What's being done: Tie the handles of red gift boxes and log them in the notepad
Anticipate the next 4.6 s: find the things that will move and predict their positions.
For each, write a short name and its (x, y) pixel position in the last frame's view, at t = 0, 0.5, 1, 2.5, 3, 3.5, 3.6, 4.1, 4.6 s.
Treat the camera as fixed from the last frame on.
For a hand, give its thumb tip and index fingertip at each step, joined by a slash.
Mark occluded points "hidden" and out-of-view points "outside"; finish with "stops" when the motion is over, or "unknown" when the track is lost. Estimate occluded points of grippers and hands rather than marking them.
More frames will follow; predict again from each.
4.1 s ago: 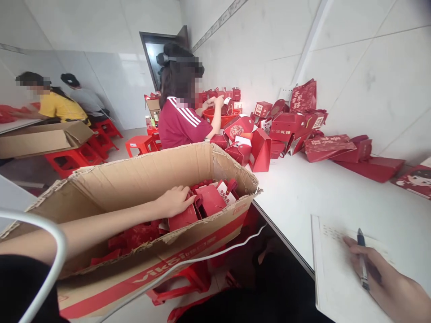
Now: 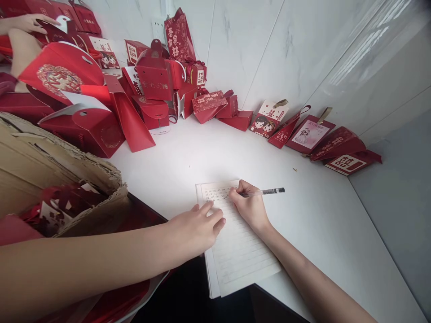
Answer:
black and clear pen: (259, 193) (276, 194) (275, 197) (267, 192) stops
red gift box with bride and groom picture: (284, 132) (284, 132) (284, 132) (284, 132) (283, 131) (303, 123) (280, 142) (238, 211) (241, 200)
left hand: (204, 242)/(218, 221) (200, 252)/(219, 223) (203, 240)/(218, 223) unknown
right hand: (232, 189)/(243, 198) (243, 177)/(248, 187) (272, 187)/(256, 174) (288, 136)/(289, 126) (287, 125)/(284, 127) (318, 122)/(312, 115) (318, 129)/(308, 122) (263, 202)/(253, 192) (257, 199)/(263, 208)

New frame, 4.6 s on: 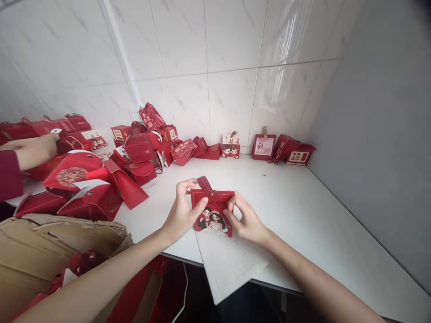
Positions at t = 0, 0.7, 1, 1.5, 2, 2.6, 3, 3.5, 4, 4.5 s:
red gift box with bride and groom picture: (213, 213) (219, 216) (222, 216) (219, 227) (215, 231) (215, 236) stops
left hand: (204, 198)/(196, 188) (212, 223)/(220, 216) (209, 205)/(212, 206) (213, 200)/(202, 184) (214, 205)/(215, 202) (213, 211)/(225, 201) (212, 212)/(223, 200) (212, 212)/(223, 200) (210, 214)/(223, 201) (214, 211)/(223, 200)
right hand: (228, 209)/(232, 213) (216, 247)/(219, 202) (236, 205)/(230, 200) (234, 216)/(230, 206) (231, 222)/(218, 209) (229, 222)/(218, 210) (228, 221)/(217, 210) (227, 222)/(217, 213) (227, 222)/(221, 212) (226, 217)/(223, 202)

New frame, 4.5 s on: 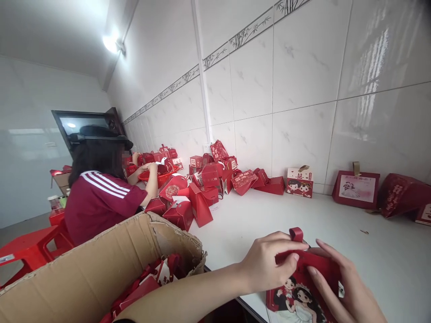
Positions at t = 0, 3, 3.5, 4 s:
red gift box with bride and groom picture: (301, 287) (302, 280) (300, 266) (299, 285)

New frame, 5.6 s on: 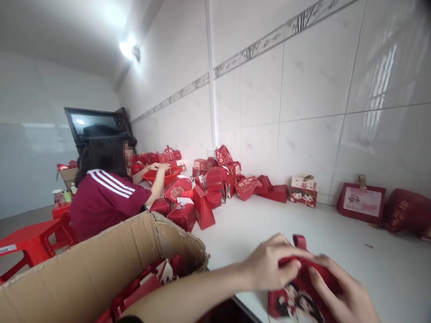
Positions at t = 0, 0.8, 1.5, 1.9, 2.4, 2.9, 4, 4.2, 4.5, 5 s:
black and clear pen: hidden (344, 307) hidden hidden hidden hidden (317, 266) (317, 262) (312, 267) (297, 279)
red gift box with bride and groom picture: (301, 293) (249, 309) outside outside outside outside (224, 235) (220, 240) (214, 249) (235, 243)
left hand: (299, 264)/(312, 253) (237, 238)/(230, 233) (243, 250)/(250, 247) (243, 255)/(259, 247) (243, 262)/(262, 248) (244, 258)/(235, 197) (206, 225)/(212, 238) unknown
right hand: (306, 268)/(302, 265) (258, 251)/(260, 257) (260, 260)/(267, 272) (261, 263)/(263, 269) (265, 271)/(269, 282) (271, 252)/(268, 257) (321, 269)/(322, 275) (325, 269)/(321, 268) (319, 266)/(308, 258) (296, 274)/(298, 272)

